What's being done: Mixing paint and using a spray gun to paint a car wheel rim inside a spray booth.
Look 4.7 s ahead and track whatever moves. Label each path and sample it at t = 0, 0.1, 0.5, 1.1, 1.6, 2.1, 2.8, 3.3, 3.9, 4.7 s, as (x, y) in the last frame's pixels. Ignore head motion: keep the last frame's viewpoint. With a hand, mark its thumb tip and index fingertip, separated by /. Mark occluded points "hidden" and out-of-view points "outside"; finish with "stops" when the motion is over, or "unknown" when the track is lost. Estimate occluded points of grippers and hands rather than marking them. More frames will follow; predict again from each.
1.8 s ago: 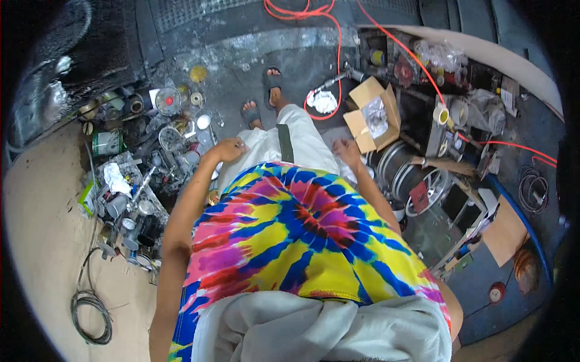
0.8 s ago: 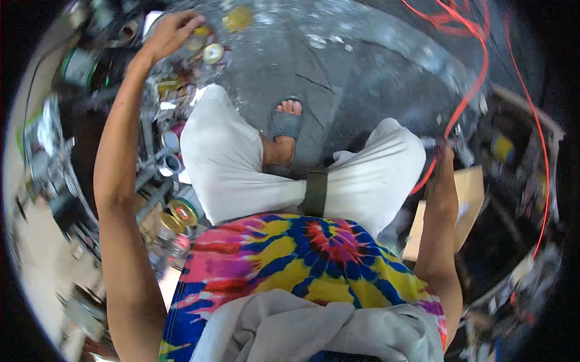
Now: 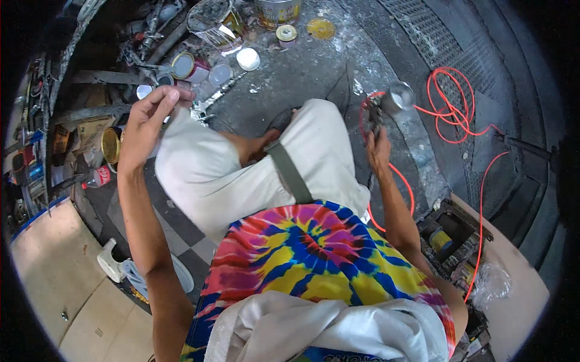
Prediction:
spray gun with open metal cup: (381, 107) (372, 93) (379, 106) (393, 152) (398, 141) (304, 64) (262, 84) (258, 78) (264, 88) outside
orange air hose: (444, 110) (444, 110) (444, 110) (447, 122) (464, 132) (463, 123) stops
left hand: (176, 95)/(188, 99) (182, 115)/(190, 117) (192, 148)/(193, 145) (392, 130)/(378, 138) (365, 141)/(357, 134) (288, 166)/(285, 150) (268, 131)/(271, 125) (276, 131)/(271, 121) (283, 120)/(275, 106) outside
right hand: (370, 132)/(375, 131) (363, 120)/(369, 119) (363, 125)/(368, 122) (375, 176)/(379, 171) (383, 166)/(388, 162) (307, 82)/(325, 82) (261, 80)/(279, 94) (262, 67)/(276, 88) (268, 95)/(276, 97) (237, 10)/outside

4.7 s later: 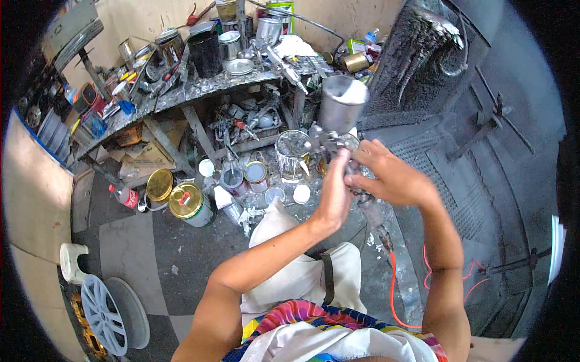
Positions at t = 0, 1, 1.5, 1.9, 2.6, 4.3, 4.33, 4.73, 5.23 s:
spray gun with open metal cup: (337, 140) (252, 132) (279, 126) (296, 115) (348, 186) (326, 200) (329, 201) (346, 143) (215, 181)
green rectangular tin: (279, 16) hidden hidden hidden (358, 211) (371, 208) (375, 206) (394, 204) (334, 209)
small white tin cap: hidden hidden hidden hidden (356, 210) (356, 232) stops
left hand: (343, 151)/(354, 157) (268, 129)/(272, 133) (295, 126)/(296, 131) (308, 117)/(314, 126) (360, 196)/(354, 199) (334, 206)/(332, 220) (337, 206)/(334, 221) (359, 155)/(361, 170) (199, 151)/(206, 164)
right hand: (357, 174)/(355, 150) (281, 8)/(280, 3) unknown

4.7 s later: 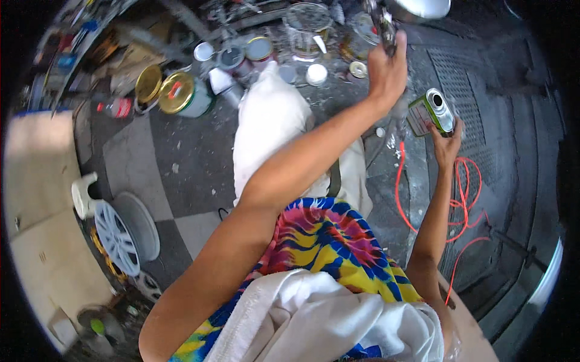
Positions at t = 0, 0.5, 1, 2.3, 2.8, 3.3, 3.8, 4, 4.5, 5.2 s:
spray gun with open metal cup: (385, 20) (198, 59) (172, 132) (214, 149) (254, 133) (256, 138) (236, 144) (207, 159) (195, 175) (261, 103)
green rectangular tin: (431, 114) (360, 103) (333, 117) (305, 121) (305, 121) (305, 121) (305, 121) (305, 121) (305, 121) (347, 112)
green and white paint can with gold lid: (185, 95) (185, 95) (185, 95) (213, 103) (319, 115) (320, 118) (286, 118) (233, 116) (193, 108) (195, 108)
left hand: (402, 39)/(402, 59) (173, 28)/(184, 42) (180, 122)/(191, 128) (228, 154)/(230, 161) (265, 149)/(262, 158) (267, 153)/(264, 162) (247, 158)/(248, 166) (224, 166)/(225, 169) (210, 175)/(211, 177) (272, 120)/(265, 125)
right hand: (432, 123)/(450, 114) (359, 104)/(375, 88) (322, 99)/(340, 72) (221, 115)/(189, 90) (321, 128)/(290, 102) (306, 137)/(292, 113) (282, 128)/(256, 108) (228, 124)/(204, 100) (191, 126)/(181, 96) (349, 124)/(366, 114)

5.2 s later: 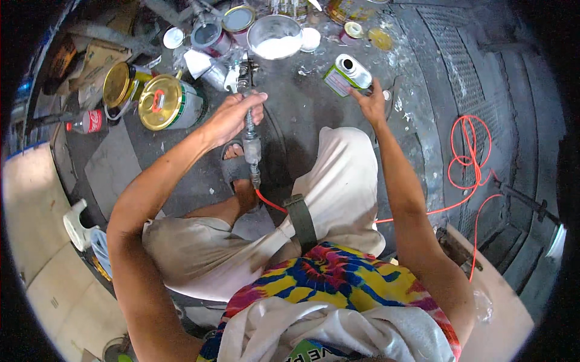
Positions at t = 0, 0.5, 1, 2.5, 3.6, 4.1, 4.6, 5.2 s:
spray gun with open metal cup: (248, 77) (260, 78) (276, 79) (280, 79) (273, 90) (248, 95) (238, 98) (228, 111)
green rectangular tin: (348, 76) (374, 61) (350, 49) (213, 81) (354, 52) (363, 62) (330, 60) (330, 60)
left hand: (265, 95)/(257, 103) (270, 98)/(263, 108) (285, 103)/(278, 112) (294, 103)/(284, 110) (283, 111)/(269, 127) (265, 114)/(256, 131) (254, 113)/(250, 128) (241, 132)/(237, 147)
right hand: (350, 90)/(365, 77) (378, 80)/(393, 53) (391, 74)/(380, 31) (396, 54)/(371, 19) (372, 58)/(390, 44) (372, 67)/(397, 62) (378, 57)/(403, 47) (335, 36)/(365, 30)

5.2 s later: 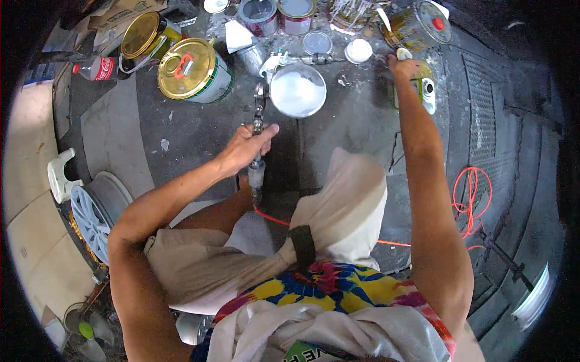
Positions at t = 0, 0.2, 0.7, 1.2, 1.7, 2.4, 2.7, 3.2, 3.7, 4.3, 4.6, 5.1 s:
spray gun with open metal cup: (263, 101) (251, 125) (272, 95) (300, 85) (305, 88) (310, 87) (311, 86) (310, 89) (297, 98) (269, 96) (276, 90) (283, 92)
small maroon can with white spout: (401, 57) (397, 57) (392, 58) (400, 58) (390, 53) (387, 49) (388, 47) (389, 51) (394, 67) (369, 75) stops
flat stirring stick with white tip: (381, 14) (381, 14) (381, 14) (381, 14) (381, 14) (381, 14) (381, 14) (381, 14) (381, 14) (381, 14) (386, 7) (390, 57)
left hand: (270, 129)/(261, 143) (265, 143)/(256, 154) (286, 119)/(276, 133) (311, 110)/(300, 123) (317, 109)/(303, 123) (323, 111)/(307, 125) (323, 112)/(311, 122) (326, 110)/(308, 127) (306, 122)/(292, 135) (285, 122)/(276, 136) (292, 115)/(282, 130) (294, 116)/(282, 132)
right hand: (379, 55)/(409, 59) (382, 54)/(408, 58) (379, 63)/(404, 50) (401, 81)/(407, 31) (396, 82)/(393, 22) (399, 74)/(389, 15) (400, 73)/(390, 14) (403, 75)/(399, 13) (382, 77)/(401, 53) (380, 35)/(389, 34) outside (388, 55)/(388, 47)

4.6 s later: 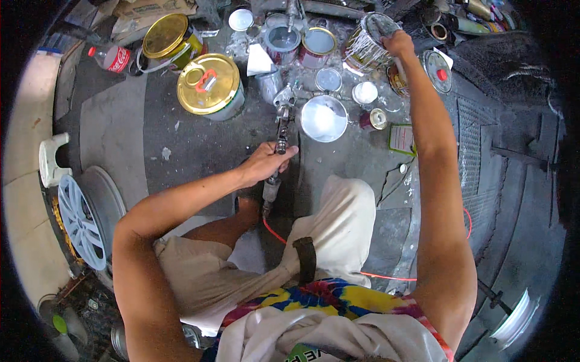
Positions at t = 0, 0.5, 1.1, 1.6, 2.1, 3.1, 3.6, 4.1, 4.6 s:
spray gun with open metal cup: (286, 123) (292, 126) (307, 132) (310, 134) (309, 136) (308, 136) (310, 137) (314, 139) (309, 137)
flat stirring stick with white tip: (393, 54) (404, 132) (379, 158) (380, 169) (383, 163) (381, 169) (369, 172) (369, 192) (372, 184)
left hand: (298, 149)/(287, 161) (299, 149)/(286, 163) (316, 156)/(299, 167) (317, 158)/(299, 170) (316, 159)/(299, 172) (314, 161)/(298, 170) (314, 163)/(299, 172) (320, 164)/(301, 175) (315, 163)/(299, 173)
right hand: (380, 38)/(393, 39) (400, 115)/(400, 108) (369, 149)/(370, 143) (368, 156)/(368, 147) (369, 155)/(367, 147) (366, 158)/(367, 151) (364, 157)/(362, 149) (364, 168)/(365, 162) (370, 165)/(370, 157)

